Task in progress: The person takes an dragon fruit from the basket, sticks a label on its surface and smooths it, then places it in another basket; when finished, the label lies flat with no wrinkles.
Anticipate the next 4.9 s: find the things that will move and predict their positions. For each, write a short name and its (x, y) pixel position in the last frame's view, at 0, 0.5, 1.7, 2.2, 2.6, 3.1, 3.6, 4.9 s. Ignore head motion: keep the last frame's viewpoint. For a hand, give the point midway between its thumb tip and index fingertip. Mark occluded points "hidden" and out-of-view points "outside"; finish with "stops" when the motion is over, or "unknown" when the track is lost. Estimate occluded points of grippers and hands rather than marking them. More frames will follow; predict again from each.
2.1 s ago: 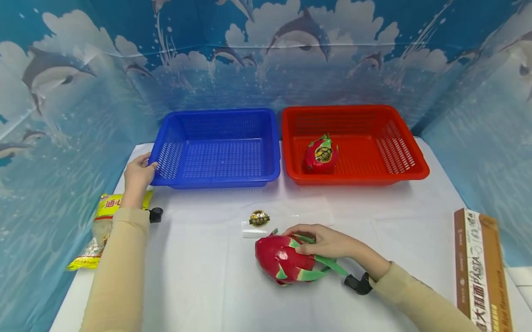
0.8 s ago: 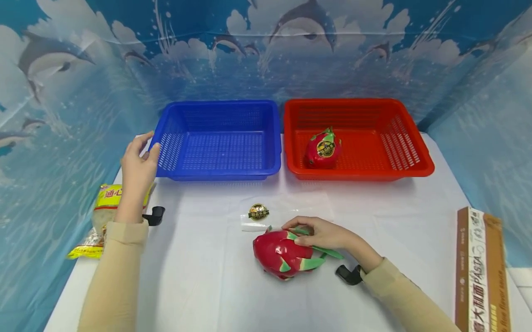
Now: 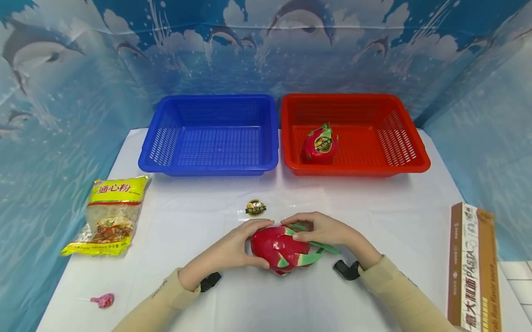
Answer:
gold and black label sticker: (255, 207) (255, 207) (256, 209) (256, 210) (256, 209) (285, 235) (284, 248) (287, 247)
right hand: (295, 231) (294, 232) (265, 202) (267, 205) (268, 205) (294, 229) (293, 245) (287, 245)

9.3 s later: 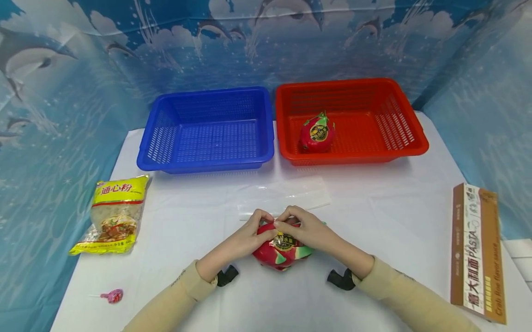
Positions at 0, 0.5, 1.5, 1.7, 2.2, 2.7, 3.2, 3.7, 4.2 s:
gold and black label sticker: (284, 240) (284, 240) (284, 240) (284, 240) (284, 240) (284, 240) (284, 240) (284, 239) (282, 229)
right hand: (284, 226) (289, 227) (292, 232) (289, 230) (290, 231) (302, 228) (389, 151) (437, 123) (428, 130)

